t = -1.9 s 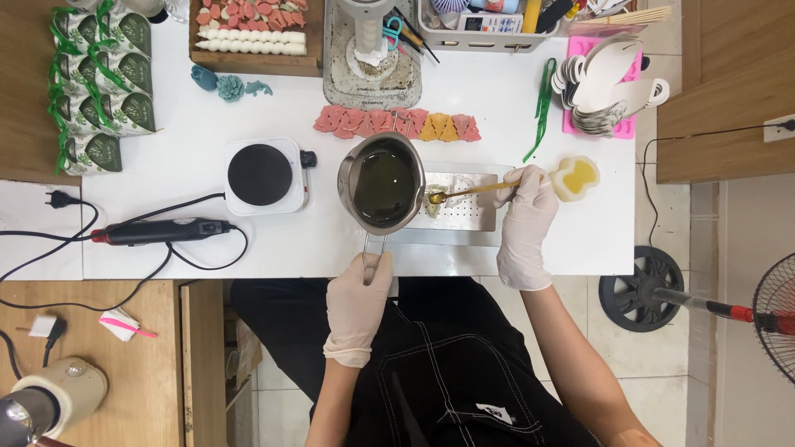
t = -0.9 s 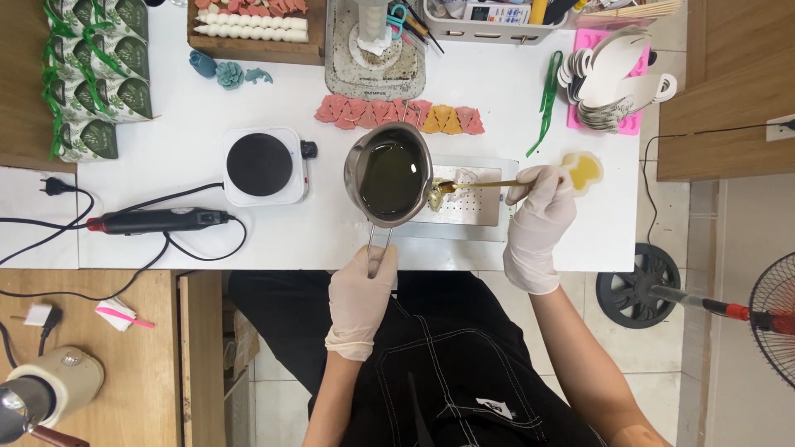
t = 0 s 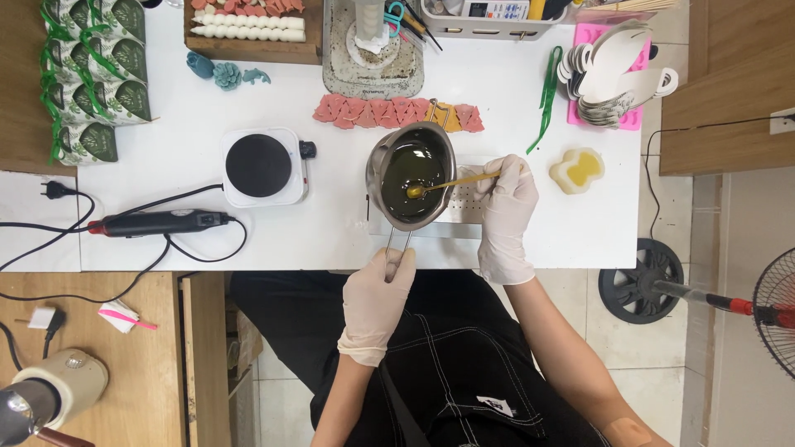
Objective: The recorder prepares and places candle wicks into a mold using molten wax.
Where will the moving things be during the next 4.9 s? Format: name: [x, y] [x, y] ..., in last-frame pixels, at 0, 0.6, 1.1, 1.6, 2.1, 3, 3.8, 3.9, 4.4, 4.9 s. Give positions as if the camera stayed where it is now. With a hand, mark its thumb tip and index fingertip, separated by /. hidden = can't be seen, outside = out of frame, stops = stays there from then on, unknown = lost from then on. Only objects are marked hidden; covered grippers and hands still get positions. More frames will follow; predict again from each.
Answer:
steel melting pot with wire handle: [411, 176] [391, 174] [387, 172] [387, 169] [390, 171] [392, 172] [387, 172] [387, 172] [387, 173] [403, 170]
long gold spoon: [456, 183] [476, 178] [482, 182] [480, 191] [487, 175] [458, 173] [482, 179] [482, 182] [487, 181] [465, 164]
left hand: [412, 257]/[407, 263] [397, 254]/[395, 261] [394, 250]/[392, 258] [395, 249]/[393, 257] [395, 250]/[395, 257] [397, 251]/[394, 256] [392, 248]/[390, 255] [393, 248]/[391, 255] [393, 250]/[391, 257] [403, 250]/[399, 260]
right hand: [511, 159]/[490, 175] [538, 156]/[513, 170] [546, 161]/[521, 175] [527, 181]/[514, 192] [553, 158]/[529, 171] [513, 149]/[490, 164] [538, 160]/[517, 174] [534, 167]/[516, 178] [538, 168]/[519, 178] [516, 147]/[496, 157]

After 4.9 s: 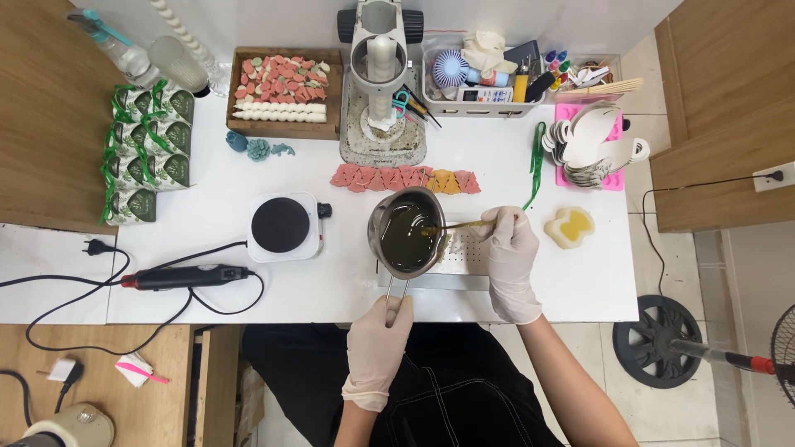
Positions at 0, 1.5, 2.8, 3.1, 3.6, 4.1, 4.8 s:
steel melting pot with wire handle: [407, 232] [390, 236] [402, 236] [393, 235] [389, 235] [392, 235] [401, 236]
long gold spoon: [462, 226] [475, 245] [450, 237] [459, 236] [478, 242] [474, 253] [454, 236]
right hand: [504, 210]/[489, 220] [513, 234]/[500, 244] [496, 216]/[478, 229] [511, 215]/[490, 229] [526, 223]/[508, 238] [511, 246]/[501, 255] [491, 226]/[479, 232]

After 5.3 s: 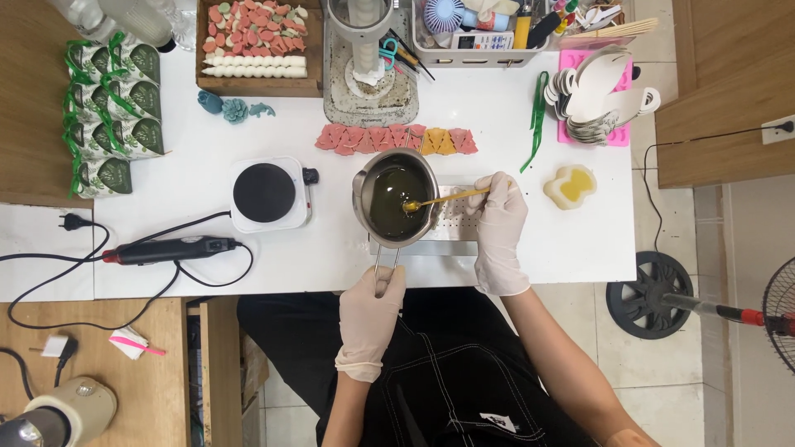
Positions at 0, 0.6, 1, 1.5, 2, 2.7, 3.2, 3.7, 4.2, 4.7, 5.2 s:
steel melting pot with wire handle: [396, 197] [384, 197] [381, 197] [383, 197] [392, 196] [377, 197] [381, 198] [382, 196] [396, 194] [395, 196] [383, 197]
long gold spoon: [448, 197] [472, 197] [472, 205] [473, 205] [450, 195] [466, 199] [473, 203] [469, 209] [448, 193] [449, 197] [475, 201]
left hand: [402, 273]/[401, 279] [392, 271]/[392, 277] [390, 272]/[390, 276] [392, 271]/[391, 277] [396, 272]/[396, 280] [386, 272]/[386, 280] [387, 271]/[387, 277] [389, 270]/[388, 274] [401, 270]/[399, 277] [402, 270]/[401, 279] [392, 271]/[392, 278]
right hand: [500, 175]/[480, 189] [530, 177]/[506, 192] [524, 191]/[507, 201] [516, 195]/[501, 206] [482, 180]/[465, 191] [519, 178]/[497, 191] [521, 190]/[504, 200] [500, 205]/[489, 213] [491, 183]/[478, 188] [502, 171]/[480, 189] [530, 180]/[506, 196]

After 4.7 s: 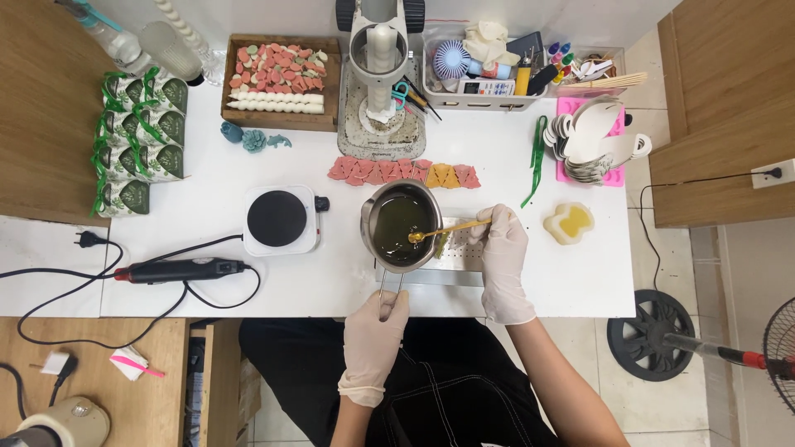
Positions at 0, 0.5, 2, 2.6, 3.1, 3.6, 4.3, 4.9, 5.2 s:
long gold spoon: [452, 228] [476, 233] [442, 226] [456, 229] [476, 237] [470, 246] [453, 235] [451, 236] [470, 235]
right hand: [501, 206]/[481, 221] [527, 214]/[505, 229] [484, 206]/[468, 218] [505, 207]/[485, 222] [527, 217]/[507, 232] [510, 238]/[499, 246] [493, 225]/[483, 232] [500, 215]/[483, 231] [521, 217]/[502, 229]

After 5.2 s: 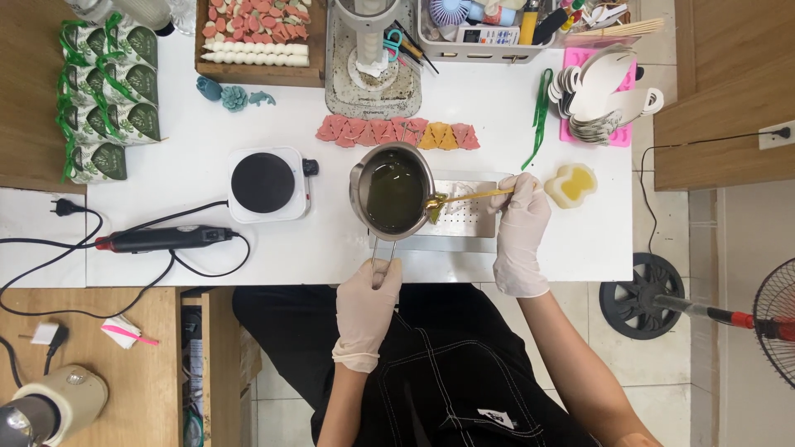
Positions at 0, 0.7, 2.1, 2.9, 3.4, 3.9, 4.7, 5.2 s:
long gold spoon: [472, 196] [476, 206] [460, 197] [480, 203] [474, 214] [456, 194] [464, 197] [481, 198]
right hand: [528, 177]/[506, 190] [523, 196]/[510, 205] [513, 176]/[491, 191] [535, 184]/[513, 198] [507, 210]/[500, 219] [502, 180]/[490, 190] [518, 174]/[497, 190] [533, 181]/[513, 195]

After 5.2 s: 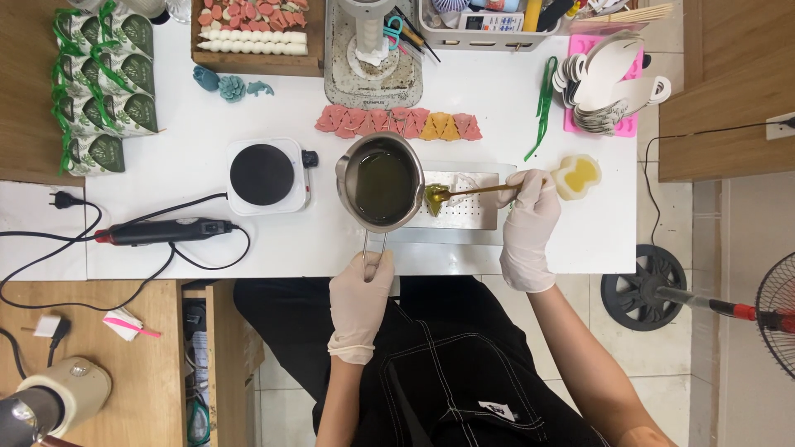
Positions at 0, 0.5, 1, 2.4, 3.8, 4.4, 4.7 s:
steel melting pot with wire handle: [380, 183] [382, 184] [404, 186] [384, 180] [410, 182] [392, 182] [385, 181]
long gold spoon: [481, 190] [472, 205] [461, 187] [482, 189] [448, 187] [465, 185] [478, 189]
left hand: [390, 257]/[390, 266] [391, 258]/[390, 267] [407, 263]/[404, 268] [394, 259]/[394, 266] [412, 261]/[409, 268] [399, 259]/[398, 265] [393, 257]/[392, 265]
right hand: [534, 173]/[514, 187] [500, 204]/[496, 211] [514, 171]/[500, 182] [539, 168]/[519, 184] [495, 163]/[478, 179] [521, 162]/[499, 178] [533, 167]/[509, 185]

